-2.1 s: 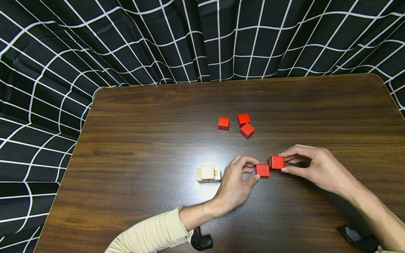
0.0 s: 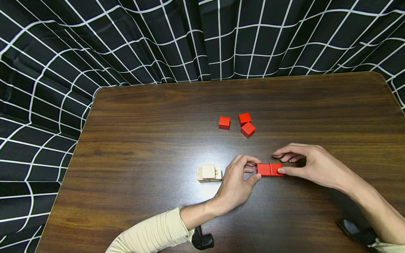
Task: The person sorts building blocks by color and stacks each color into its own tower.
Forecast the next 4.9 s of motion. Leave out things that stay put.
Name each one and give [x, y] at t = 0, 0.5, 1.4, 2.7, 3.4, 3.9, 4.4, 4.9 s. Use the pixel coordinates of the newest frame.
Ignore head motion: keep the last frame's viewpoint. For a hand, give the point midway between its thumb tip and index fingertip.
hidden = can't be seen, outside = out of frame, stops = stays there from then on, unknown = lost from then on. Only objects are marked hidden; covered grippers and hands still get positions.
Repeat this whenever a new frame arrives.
red cube block: [248, 129] [248, 129] [248, 129] [248, 130] [255, 129] [263, 135] [267, 144] [270, 153]
right hand: [281, 164] [274, 150] [260, 131] [252, 130] [261, 130] [269, 136] [275, 145] [278, 155]

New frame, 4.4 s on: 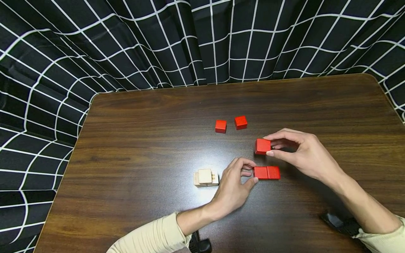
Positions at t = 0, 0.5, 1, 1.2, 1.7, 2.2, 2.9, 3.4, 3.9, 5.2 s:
red cube block: [263, 146] [265, 156] [265, 165] [265, 166] [264, 169] stops
right hand: [271, 148] [273, 158] [273, 166] [273, 168] [271, 170] [271, 173] [270, 173] [271, 173] [273, 159] [260, 127]

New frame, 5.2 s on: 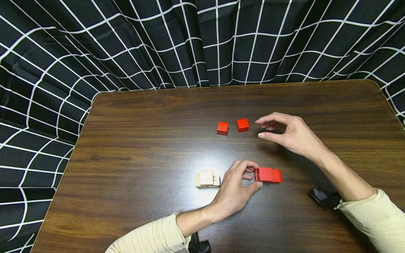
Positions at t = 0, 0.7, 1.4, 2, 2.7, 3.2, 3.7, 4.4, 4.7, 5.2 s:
red cube block: [242, 125] [242, 125] [242, 125] [242, 126] [248, 126] [254, 127] [262, 134] [275, 151] [278, 157] [280, 167]
right hand: [263, 129] [254, 122] [249, 122] [248, 125] [254, 125] [260, 126] [270, 133] [283, 151] [287, 158] [288, 167]

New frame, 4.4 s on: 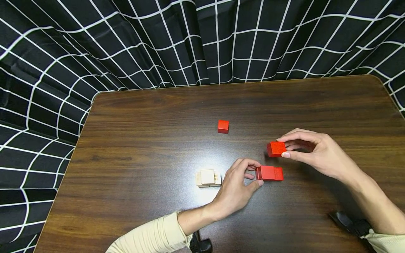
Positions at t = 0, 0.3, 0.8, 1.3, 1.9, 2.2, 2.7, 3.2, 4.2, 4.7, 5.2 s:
red cube block: [277, 149] [280, 155] [282, 165] [282, 170] stops
right hand: [285, 149] [289, 156] [290, 165] [288, 170] [288, 173] [288, 174] [286, 164] [280, 152] [260, 123] [251, 121] [243, 120]

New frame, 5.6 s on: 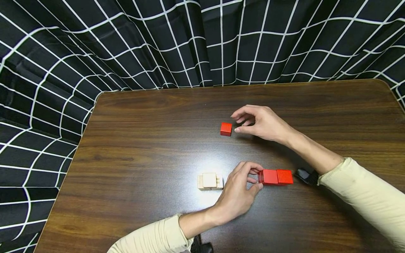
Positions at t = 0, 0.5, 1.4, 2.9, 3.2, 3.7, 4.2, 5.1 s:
red cube block: [226, 129] [226, 129] [227, 130] [251, 137] [257, 139] [268, 146] [276, 154] [281, 172]
right hand: [239, 124] [232, 129] [234, 129] [260, 137] [266, 139] [277, 145] [286, 154] [291, 172]

